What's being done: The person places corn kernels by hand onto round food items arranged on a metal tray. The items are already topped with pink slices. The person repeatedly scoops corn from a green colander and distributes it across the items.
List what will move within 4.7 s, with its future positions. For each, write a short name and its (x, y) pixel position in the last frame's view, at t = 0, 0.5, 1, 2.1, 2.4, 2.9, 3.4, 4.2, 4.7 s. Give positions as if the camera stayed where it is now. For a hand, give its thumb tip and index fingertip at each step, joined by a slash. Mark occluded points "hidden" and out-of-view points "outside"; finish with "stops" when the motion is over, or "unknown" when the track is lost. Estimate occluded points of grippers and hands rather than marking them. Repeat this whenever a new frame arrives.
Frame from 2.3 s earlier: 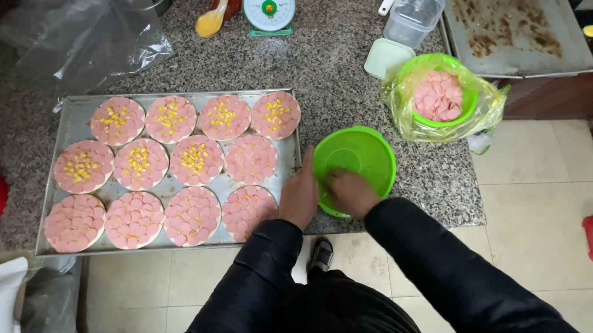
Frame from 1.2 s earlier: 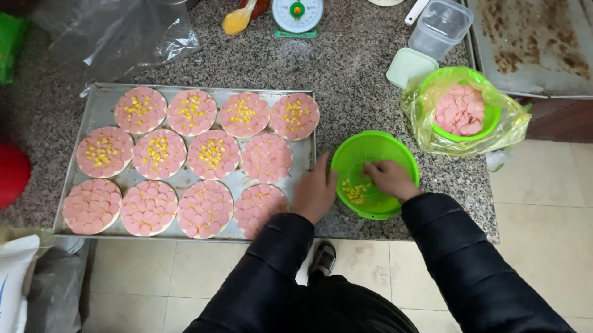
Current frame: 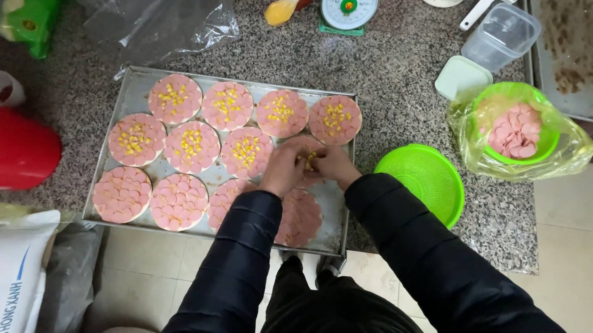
left hand: (304, 160)/(307, 156) (299, 152)/(310, 145) (293, 162)/(298, 158) (288, 158)/(294, 158) (288, 156)/(294, 152) (287, 144)/(288, 145) (296, 142)/(296, 130) (369, 164)/(369, 160) (373, 188)/(369, 168)
right hand: (308, 162)/(309, 159) (315, 151)/(310, 146) (317, 159)/(314, 152) (325, 150)/(319, 146) (321, 154)/(310, 148) (328, 154)/(320, 152) (342, 152)/(333, 150) (397, 160)/(387, 172) (378, 204)/(379, 203)

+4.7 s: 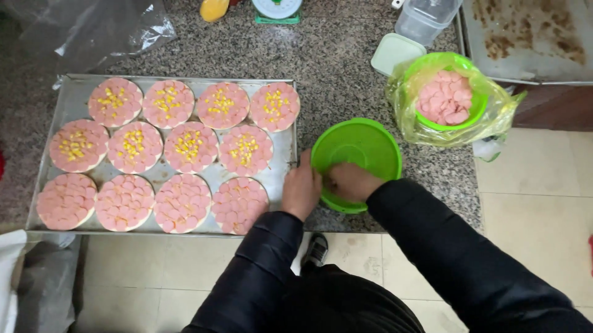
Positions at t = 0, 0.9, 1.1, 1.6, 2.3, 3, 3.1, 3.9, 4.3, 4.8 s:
green plastic colander: (356, 165) (351, 163) (353, 163) (354, 165) (369, 167) stops
handful of corn kernels: hidden hidden hidden (350, 165) (253, 171) (97, 197) (73, 199) (97, 193) (87, 197) (88, 197)
left hand: (315, 171)/(311, 152) (312, 169)/(307, 152) (315, 170)/(310, 155) (320, 167)/(307, 152) (248, 181)/(245, 163) (99, 200)/(92, 183) (66, 198)/(63, 181) (72, 188)/(74, 173) (47, 194)/(56, 180) (55, 203)/(62, 197)
right hand: (329, 188)/(331, 186) (321, 201)/(332, 197) (329, 191)/(337, 202) (348, 155)/(343, 166) (245, 142)/(244, 154) (84, 182)/(87, 191) (73, 184)/(70, 191) (105, 179)/(108, 174) (108, 176)/(113, 174) (111, 184)/(113, 181)

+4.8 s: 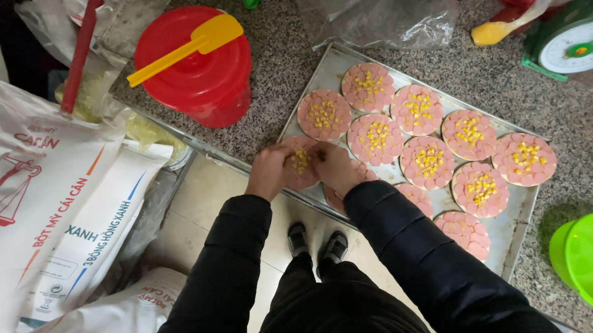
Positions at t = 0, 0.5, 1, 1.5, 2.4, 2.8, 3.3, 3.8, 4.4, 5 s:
left hand: (295, 160)/(297, 156) (297, 164)/(300, 161) (286, 160)/(291, 154) (265, 157)/(270, 155) (277, 165)/(273, 181) (271, 166)/(272, 173) (276, 165)/(270, 181) (289, 168)/(286, 171) (357, 152)/(367, 154) outside
right hand: (314, 154)/(310, 150) (307, 168)/(303, 162) (315, 163)/(310, 159) (326, 154)/(317, 150) (319, 159)/(308, 154) (328, 154)/(313, 149) (319, 157)/(311, 153) (318, 153)/(309, 151) (413, 163)/(410, 159) outside

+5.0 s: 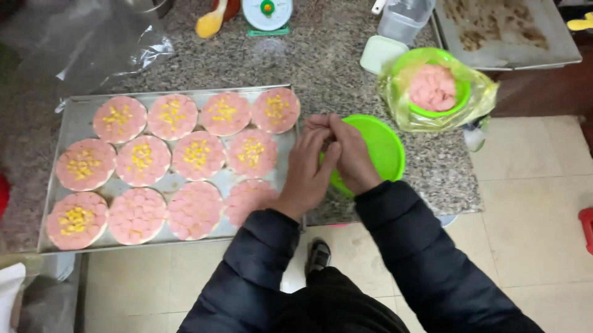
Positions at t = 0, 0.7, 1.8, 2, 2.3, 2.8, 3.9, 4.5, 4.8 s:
green plastic colander: (369, 154) (362, 155) (366, 155) (366, 154) (368, 154) (368, 154) (358, 154) (356, 151) (359, 150)
left hand: (338, 142)/(338, 130) (326, 167)/(319, 155) (324, 163)/(322, 144) (323, 161)/(322, 141) (326, 160)/(323, 140) (327, 159)/(323, 138) (320, 157)/(313, 140) (320, 153)/(315, 142) (324, 147)/(322, 138)
right hand: (330, 115)/(309, 117) (333, 159)/(330, 153) (340, 176)/(338, 173) (353, 170)/(350, 166) (342, 176)/(339, 172) (354, 174)/(350, 172) (347, 192)/(354, 190) (408, 136)/(402, 148) (416, 157)/(414, 167)

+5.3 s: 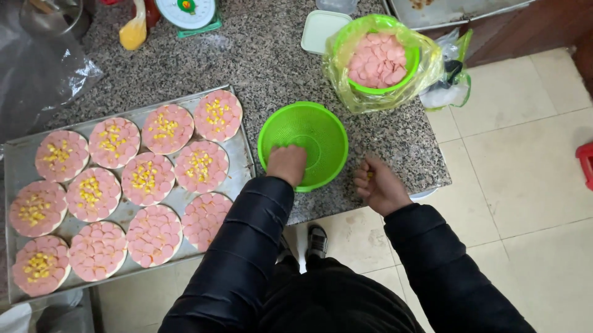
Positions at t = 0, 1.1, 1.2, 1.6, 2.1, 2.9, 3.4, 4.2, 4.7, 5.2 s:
handful of corn kernels: (369, 175) (315, 171) (293, 173) (160, 225) (89, 251) (106, 246) (100, 251) stops
left hand: (297, 164)/(299, 167) (307, 165)/(304, 170) (280, 175)/(283, 179) (171, 224)/(169, 215) (96, 247)/(92, 241) (89, 246)/(94, 231) (91, 244)/(93, 235) (102, 247)/(101, 243) (104, 239)/(82, 217) (208, 187)/(208, 208)
right hand: (365, 156)/(366, 168) (317, 148)/(303, 156) (294, 152)/(283, 164) (151, 210)/(156, 221) (105, 238)/(106, 245) (127, 217)/(118, 219) (120, 229)/(116, 223) (115, 230)/(113, 224) (97, 208)/(100, 212) (359, 140)/(371, 135)

